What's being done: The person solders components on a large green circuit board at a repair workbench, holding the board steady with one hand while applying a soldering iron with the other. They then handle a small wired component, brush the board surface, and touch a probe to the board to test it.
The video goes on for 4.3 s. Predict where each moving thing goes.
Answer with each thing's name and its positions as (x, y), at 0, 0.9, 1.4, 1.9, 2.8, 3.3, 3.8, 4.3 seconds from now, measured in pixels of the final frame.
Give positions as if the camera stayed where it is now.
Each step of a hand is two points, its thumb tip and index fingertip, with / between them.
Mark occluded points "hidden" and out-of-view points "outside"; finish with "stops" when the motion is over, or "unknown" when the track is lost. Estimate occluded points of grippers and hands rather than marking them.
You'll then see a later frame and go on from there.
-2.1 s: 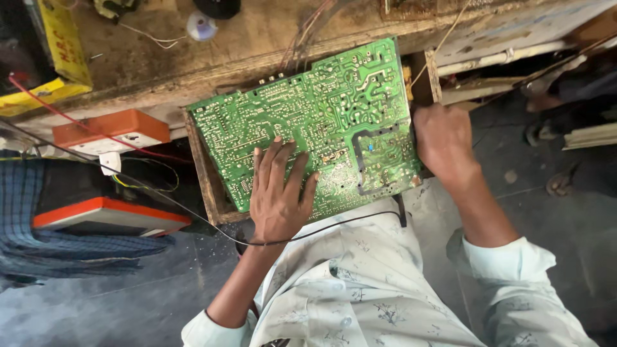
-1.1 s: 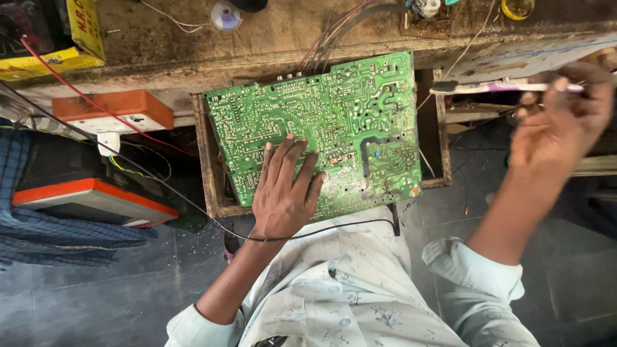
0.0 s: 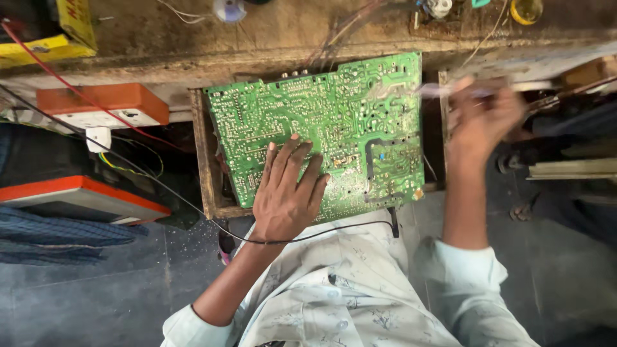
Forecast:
large green circuit board: (319, 140) (319, 142) (321, 143) (320, 143) (320, 142) (323, 140) (298, 114) (307, 127)
purple and white toothbrush: (434, 91) (436, 89) (424, 91) (441, 86) (427, 82) (433, 112) (420, 91) (473, 109)
left hand: (326, 177)/(318, 156) (326, 179)/(319, 158) (327, 179)/(319, 158) (327, 179)/(320, 159) (320, 181)/(312, 160) (269, 167)/(214, 131) (231, 137)/(161, 107) (224, 181)/(177, 165)
right hand: (463, 82)/(476, 87) (448, 93)/(461, 104) (440, 90)/(454, 104) (468, 87)/(480, 101) (445, 95)/(449, 101) (439, 130)/(434, 127) (425, 122)/(415, 115) (473, 136)/(466, 130)

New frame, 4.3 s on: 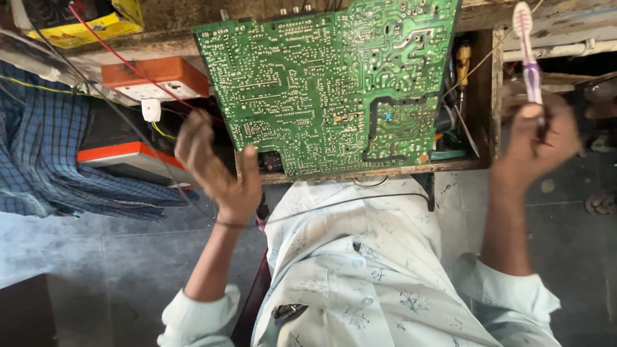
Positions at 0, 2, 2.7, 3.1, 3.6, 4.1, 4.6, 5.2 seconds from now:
purple and white toothbrush: (531, 72) (450, 93) (472, 124) stops
short black wire: hidden hidden (359, 218) (393, 222) (376, 218) (361, 232) (366, 219) (336, 188)
left hand: (252, 146)/(209, 129) outside (357, 241)/(353, 210) (299, 226)/(288, 186) (109, 211)/(82, 217) (148, 345)/(178, 332) (260, 278)/(271, 242) (337, 238)/(343, 227)
right hand: (527, 104)/(521, 99) (460, 97)/(464, 97) (387, 219)/(377, 198) (494, 232)/(489, 215) (535, 202)/(544, 201) (468, 222)/(474, 217) (379, 231)/(373, 216) (390, 225)/(387, 202)

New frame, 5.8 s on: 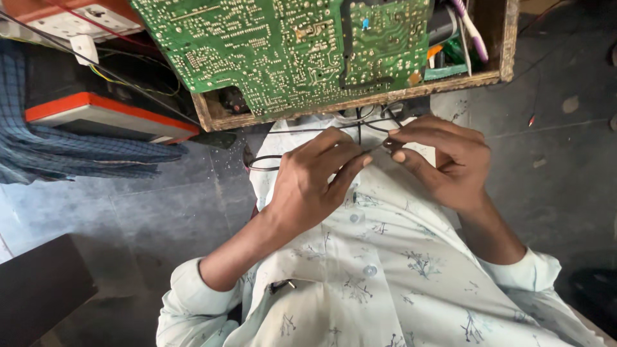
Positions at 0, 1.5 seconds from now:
short black wire: (359, 133) (384, 125)
left hand: (364, 162)/(362, 152) (385, 145)/(379, 146)
right hand: (396, 152)/(397, 132) (406, 136)/(421, 120)

